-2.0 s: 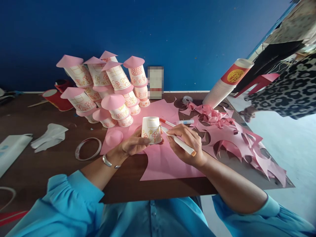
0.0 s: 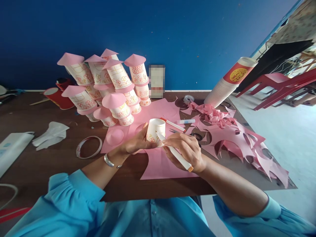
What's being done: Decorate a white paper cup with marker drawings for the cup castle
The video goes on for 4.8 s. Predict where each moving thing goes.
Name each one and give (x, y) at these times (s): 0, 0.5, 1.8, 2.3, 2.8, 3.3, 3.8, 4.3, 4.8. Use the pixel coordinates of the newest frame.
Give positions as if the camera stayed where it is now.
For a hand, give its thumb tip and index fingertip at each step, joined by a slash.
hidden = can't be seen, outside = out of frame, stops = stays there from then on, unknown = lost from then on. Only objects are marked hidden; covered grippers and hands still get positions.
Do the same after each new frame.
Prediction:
white paper cup with drawings: (156, 132) (155, 132) (152, 131) (153, 126) (155, 127) (154, 127) (152, 124) (155, 123) (156, 127)
white marker with orange end: (176, 153) (180, 149) (181, 141) (177, 135) (170, 128) (173, 123) (176, 125) (183, 140) (178, 147)
left hand: (160, 144)/(165, 124) (158, 143)/(165, 128) (150, 142)/(159, 133) (156, 139)/(161, 124) (159, 142)/(162, 119) (154, 143)/(163, 127) (163, 139)/(158, 121) (165, 136)/(153, 121) (165, 139)/(160, 123)
right hand: (166, 144)/(161, 144) (168, 139)/(164, 141) (170, 136)/(168, 136) (163, 138)/(163, 128) (158, 140)/(161, 124) (162, 136)/(167, 118) (165, 132)/(168, 119) (174, 134)/(166, 128) (168, 139)/(165, 138)

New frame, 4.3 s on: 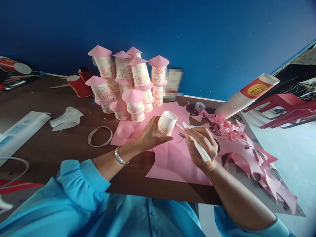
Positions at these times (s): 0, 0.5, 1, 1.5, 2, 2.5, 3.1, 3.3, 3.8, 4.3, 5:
white marker with orange end: (197, 144) (192, 150) (190, 148) (188, 149) (191, 149) (192, 149) (194, 146) (194, 144) (195, 145) (193, 147) (186, 154)
left hand: (175, 138)/(164, 121) (176, 141)/(171, 125) (177, 141)/(171, 125) (177, 140)/(172, 125) (176, 141)/(171, 128) (178, 141)/(173, 130) (174, 141)/(177, 128) (172, 141)/(177, 125) (168, 142)/(176, 123) (166, 138)/(170, 130) (174, 141)/(176, 126)
right hand: (187, 137)/(183, 130) (181, 141)/(180, 139) (181, 139)/(180, 139) (180, 140)/(179, 142) (182, 140)/(182, 140) (182, 140)/(182, 140) (185, 138)/(184, 138) (186, 137)/(186, 137) (186, 137)/(185, 137) (184, 138)/(184, 140) (178, 145)/(176, 145)

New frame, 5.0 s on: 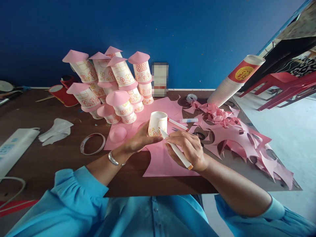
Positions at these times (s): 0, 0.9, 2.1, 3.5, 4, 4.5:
white marker with orange end: (176, 149) (177, 147) (183, 147) (176, 149) (182, 145) (179, 147)
left hand: (165, 138)/(167, 122) (163, 137)/(164, 129) (158, 135)/(162, 129) (164, 137)/(164, 121) (159, 134)/(163, 123) (164, 137)/(168, 123)
right hand: (168, 141)/(165, 143) (169, 140)/(166, 140) (173, 138)/(170, 140) (168, 141)/(164, 140) (172, 137)/(171, 137) (170, 139)/(167, 139)

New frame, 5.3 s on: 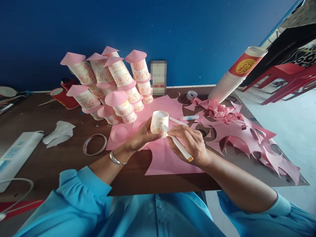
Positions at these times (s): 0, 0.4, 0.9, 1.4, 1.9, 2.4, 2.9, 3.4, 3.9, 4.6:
white marker with orange end: (177, 143) (179, 140) (181, 138) (176, 146) (175, 144) (181, 141) (180, 140) (178, 143) (178, 144) (182, 121)
right hand: (170, 135)/(167, 136) (172, 133)/(169, 134) (173, 132)/(170, 132) (167, 138)/(165, 139) (168, 137)/(164, 137) (173, 133)/(169, 133) (171, 133)/(169, 134) (170, 135)/(167, 136) (170, 136)/(167, 138) (170, 128)/(171, 115)

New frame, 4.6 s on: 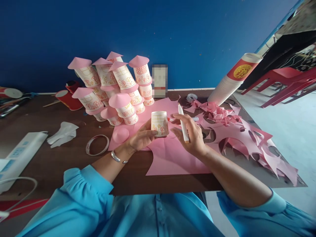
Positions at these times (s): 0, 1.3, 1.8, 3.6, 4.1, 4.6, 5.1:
white paper cup with drawings: (159, 124) (159, 120) (158, 119) hidden (158, 118) stops
white marker with orange end: (183, 122) (180, 117) (178, 119) (177, 145) stops
right hand: (171, 129)/(172, 116) (164, 133)/(173, 109) (169, 126)/(168, 114) (170, 138)/(167, 141) stops

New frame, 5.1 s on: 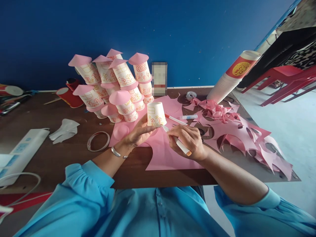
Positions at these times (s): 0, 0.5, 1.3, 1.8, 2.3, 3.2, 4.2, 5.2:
white marker with orange end: (177, 140) (183, 134) (178, 141) (178, 135) (177, 141) (176, 143) (178, 143) (179, 141)
right hand: (171, 133)/(167, 137) (174, 130)/(171, 127) (171, 136)/(168, 135) (170, 135)/(168, 129) (170, 137)/(168, 138) (169, 136)/(167, 138) (171, 136)/(169, 141) (172, 133)/(170, 136)

